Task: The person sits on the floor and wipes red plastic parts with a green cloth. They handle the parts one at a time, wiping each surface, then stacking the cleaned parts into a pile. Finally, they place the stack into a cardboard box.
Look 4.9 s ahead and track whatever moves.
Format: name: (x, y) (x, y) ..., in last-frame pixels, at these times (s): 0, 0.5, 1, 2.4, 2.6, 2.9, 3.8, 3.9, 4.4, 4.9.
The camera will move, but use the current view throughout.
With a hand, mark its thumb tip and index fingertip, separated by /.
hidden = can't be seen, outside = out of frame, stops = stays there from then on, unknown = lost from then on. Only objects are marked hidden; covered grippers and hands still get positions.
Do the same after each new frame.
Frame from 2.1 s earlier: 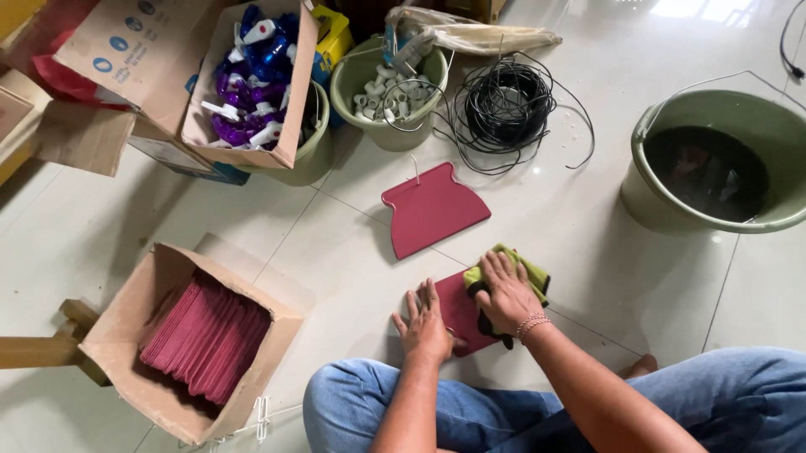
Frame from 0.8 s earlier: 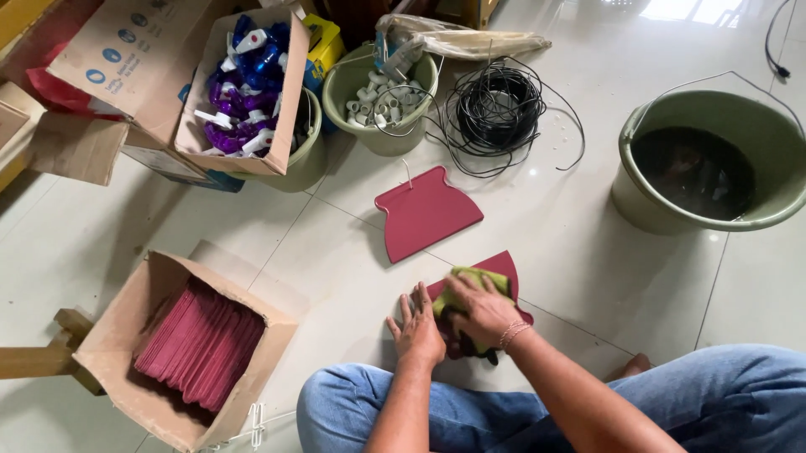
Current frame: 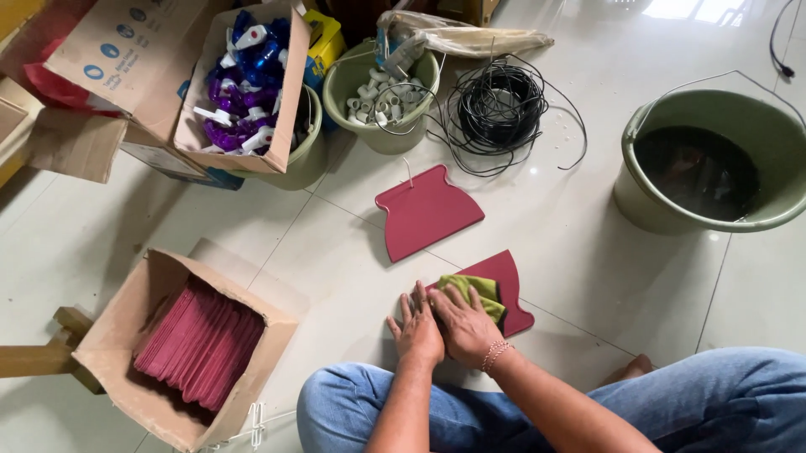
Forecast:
green cloth: (474, 302) (471, 303) (471, 303) (560, 246) (550, 247) (542, 257) (486, 274) (490, 262) (482, 267) (501, 285)
red plastic scraper: (486, 297) (486, 295) (485, 295) (480, 301) (477, 294) (474, 290) (486, 315) (486, 317) (488, 317) (483, 311)
left hand: (429, 339)/(415, 284) (431, 339)/(417, 284) (434, 339)/(417, 283) (460, 338)/(449, 307) (463, 339)/(442, 306) (446, 315)/(435, 297) (435, 310)/(442, 294) (435, 315)/(442, 306) (432, 311)/(437, 304) (442, 315)/(443, 297)
right hand: (437, 330)/(431, 292) (439, 328)/(428, 293) (447, 322)/(439, 290) (551, 238)/(571, 237) (543, 239)/(554, 235) (531, 250)/(541, 248) (456, 301)/(458, 261) (451, 289)/(458, 251) (440, 291)/(450, 262) (466, 320)/(467, 278)

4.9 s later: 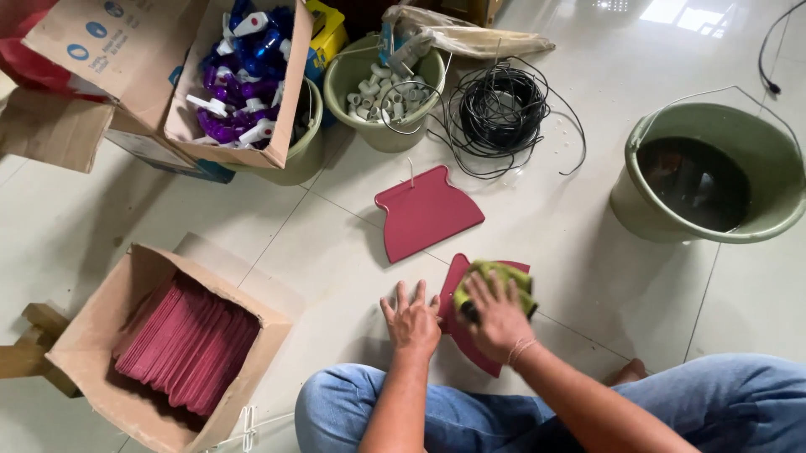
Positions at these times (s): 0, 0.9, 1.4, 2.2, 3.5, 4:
green cloth: (496, 288) (573, 273) (561, 289) stops
red plastic scraper: (481, 315) (481, 319) (442, 297) (439, 210) (432, 187) (431, 195)
left hand: (440, 318)/(440, 300) (475, 336)/(439, 294) (397, 286)/(398, 281) (393, 247)/(393, 246) (383, 227)/(376, 219) (385, 236)/(378, 227)
right hand: (464, 323)/(466, 281) (512, 291)/(534, 245) (490, 278)/(510, 244) (481, 219)/(485, 223) (474, 192)/(480, 194) (474, 199)/(479, 200)

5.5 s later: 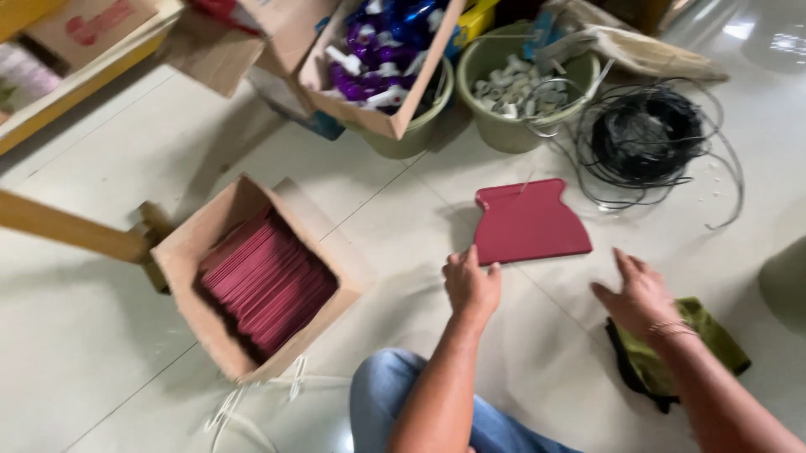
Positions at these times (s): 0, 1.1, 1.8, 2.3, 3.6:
stack of red plastic scrapers: (531, 230) (531, 230) (531, 230) (531, 230) (517, 184)
red plastic scraper: hidden (243, 230) (209, 211) (390, 249) (460, 304)
white tie string: (525, 182) (525, 182) (525, 182) (525, 182) (561, 200)
left hand: (495, 265)/(476, 247) (243, 251)/(233, 247) (156, 233)/(162, 226) (341, 224)/(353, 227) (517, 195)/(505, 168)
right hand: (594, 286)/(617, 249) (532, 355)/(536, 314) (524, 354)/(532, 314) (534, 314)/(553, 285) (531, 188)/(529, 183)

